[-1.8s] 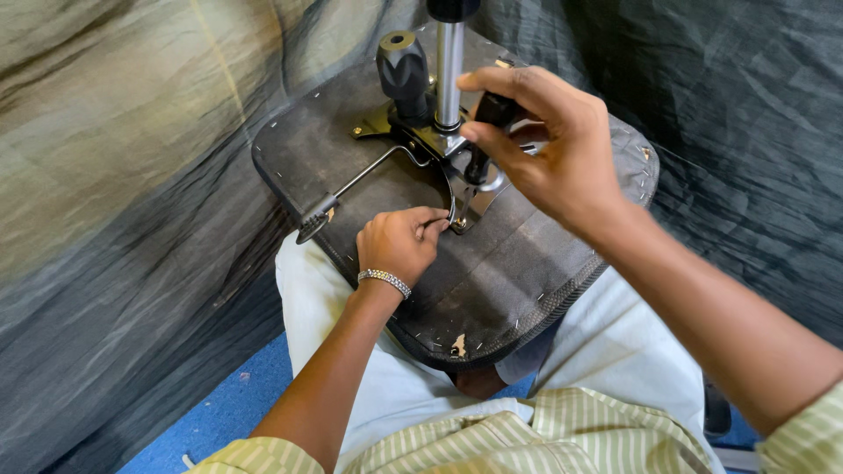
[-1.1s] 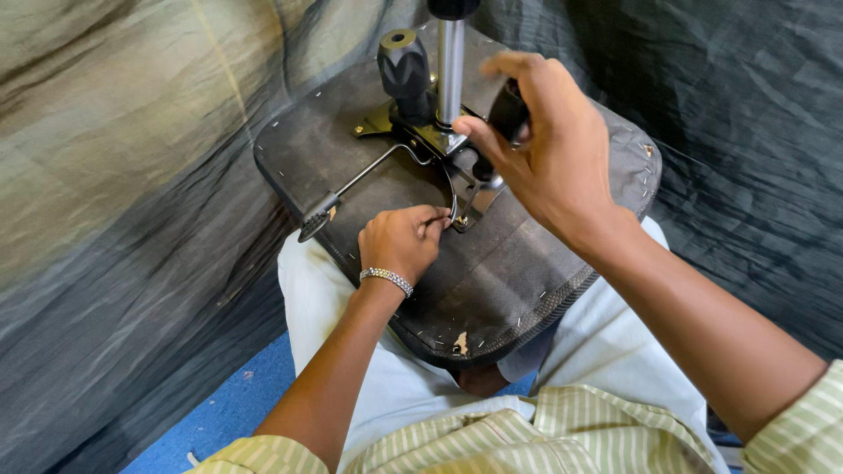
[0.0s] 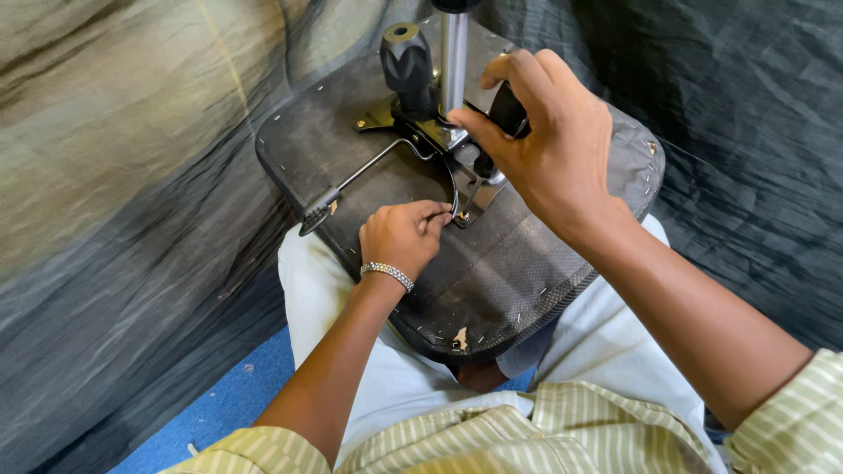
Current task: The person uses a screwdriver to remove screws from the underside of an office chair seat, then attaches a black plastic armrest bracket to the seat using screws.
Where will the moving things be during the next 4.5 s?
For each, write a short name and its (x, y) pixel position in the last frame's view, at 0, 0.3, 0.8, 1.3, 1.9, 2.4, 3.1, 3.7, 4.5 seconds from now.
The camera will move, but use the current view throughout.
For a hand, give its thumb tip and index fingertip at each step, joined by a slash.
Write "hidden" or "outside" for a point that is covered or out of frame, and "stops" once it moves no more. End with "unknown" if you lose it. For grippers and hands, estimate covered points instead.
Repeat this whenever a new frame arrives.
right hand: (461, 119)/(494, 74) (491, 142)/(495, 58) (496, 150)/(476, 55) (507, 138)/(510, 27) (456, 163)/(479, 102) (463, 123)/(471, 70) (484, 143)/(462, 70) (470, 149)/(477, 90) (467, 134)/(484, 86)

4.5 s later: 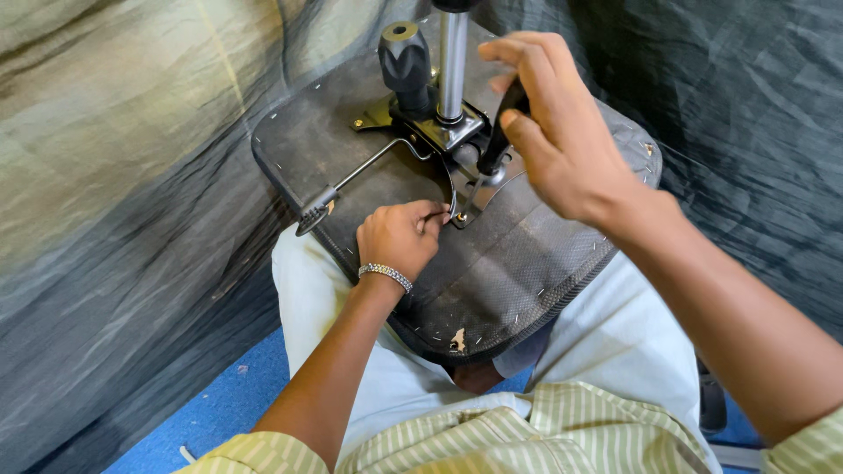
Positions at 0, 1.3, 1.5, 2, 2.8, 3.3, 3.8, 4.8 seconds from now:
black-handled screwdriver: (498, 144) (489, 149) (495, 145) (496, 144) (491, 145) (490, 145) (487, 140) (580, 161)
right hand: (467, 134)/(484, 86) (450, 143)/(470, 93) (483, 132)/(502, 67) (467, 141)/(499, 65) (476, 168)/(480, 103) (483, 142)/(476, 55) (449, 133)/(483, 50) (548, 163)/(539, 135)

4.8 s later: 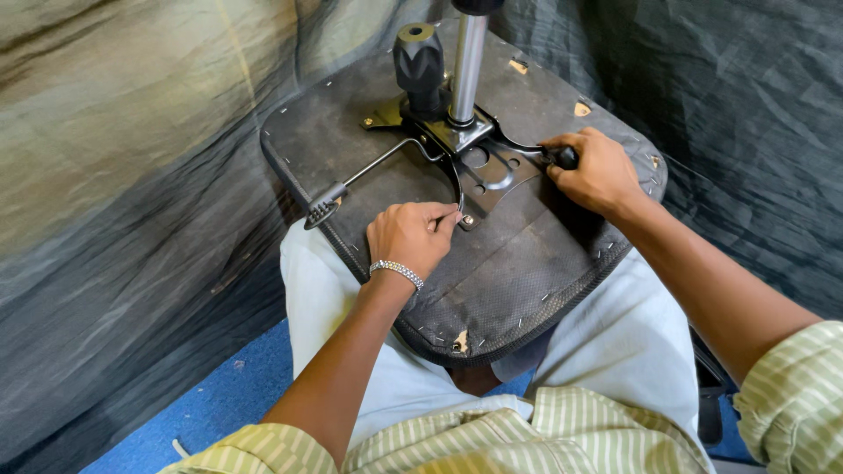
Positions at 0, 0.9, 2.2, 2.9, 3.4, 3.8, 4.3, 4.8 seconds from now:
black-handled screwdriver: (586, 171) (591, 173) (534, 142) (503, 143) (484, 141) (483, 149) (596, 143) (593, 170)
right hand: (555, 172)/(547, 144) (559, 179)/(551, 153) (552, 110)/(577, 64) (500, 125)/(517, 68) (468, 108)/(476, 52) (461, 135)/(469, 77) (549, 70)/(551, 47) (553, 169)/(547, 152)

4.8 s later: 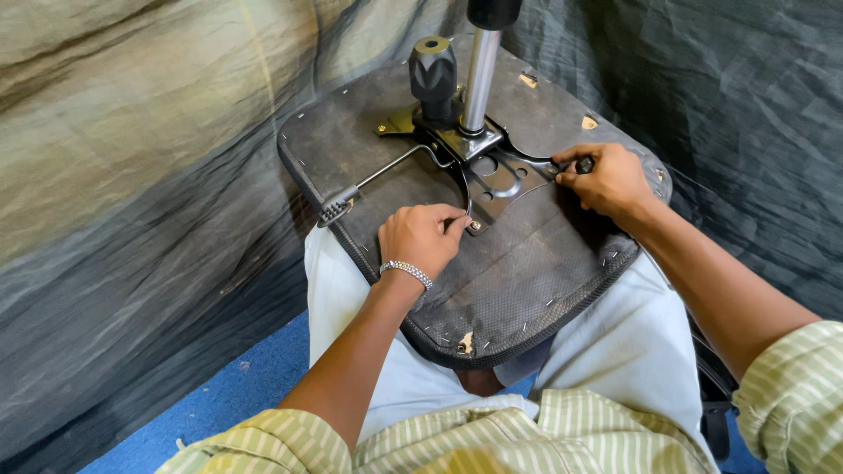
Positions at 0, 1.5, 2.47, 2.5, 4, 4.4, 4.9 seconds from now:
black-handled screwdriver: (599, 182) (508, 149) (508, 151) (506, 151) (604, 177) (609, 180) (600, 184)
right hand: (559, 180)/(554, 163) (519, 44)/(530, 107) (503, 123)/(503, 95) (498, 124)/(501, 96) (569, 179)/(557, 164) (568, 186)/(556, 164) (556, 190)/(550, 161)

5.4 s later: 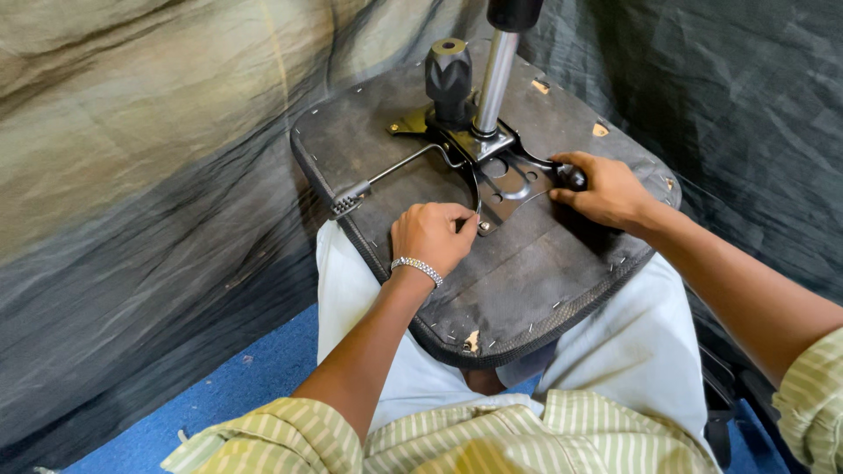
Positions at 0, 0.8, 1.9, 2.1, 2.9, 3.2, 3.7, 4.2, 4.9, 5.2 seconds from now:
black-handled screwdriver: (593, 188) (517, 147) (511, 168) (496, 158) (518, 162) (507, 159) (516, 169) (506, 167) (496, 170) (523, 166)
right hand: (551, 191)/(550, 157) (524, 56)/(536, 104) (520, 84)/(514, 139) (484, 61)/(479, 113) (553, 74)/(529, 121) (506, 96)/(471, 116) (552, 93)/(522, 136) (498, 97)/(468, 160) (480, 98)/(457, 124) (523, 79)/(539, 140)

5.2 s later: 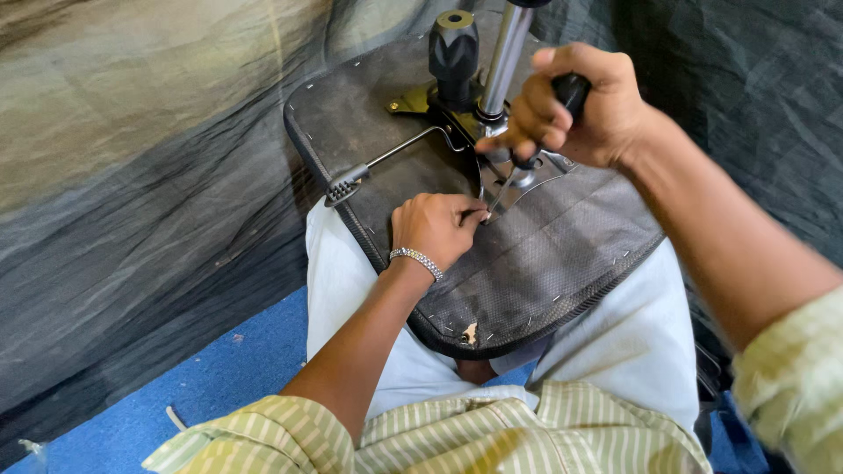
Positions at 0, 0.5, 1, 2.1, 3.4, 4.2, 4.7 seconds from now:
black-handled screwdriver: (535, 145) (520, 150) (528, 156) (503, 151) (521, 145) (630, 189) (632, 196)
left hand: (486, 213)/(481, 208) (481, 215)/(479, 209) (483, 213)/(482, 206) (484, 214)/(478, 211) (481, 215)/(479, 212) (512, 215)/(459, 185) (493, 206)/(462, 181)
right hand: (540, 48)/(554, 116) (552, 57)/(512, 97) (546, 69)/(510, 155) (522, 149)/(474, 107) (498, 127)/(522, 87) (557, 161)/(556, 149) (572, 161)/(563, 156)

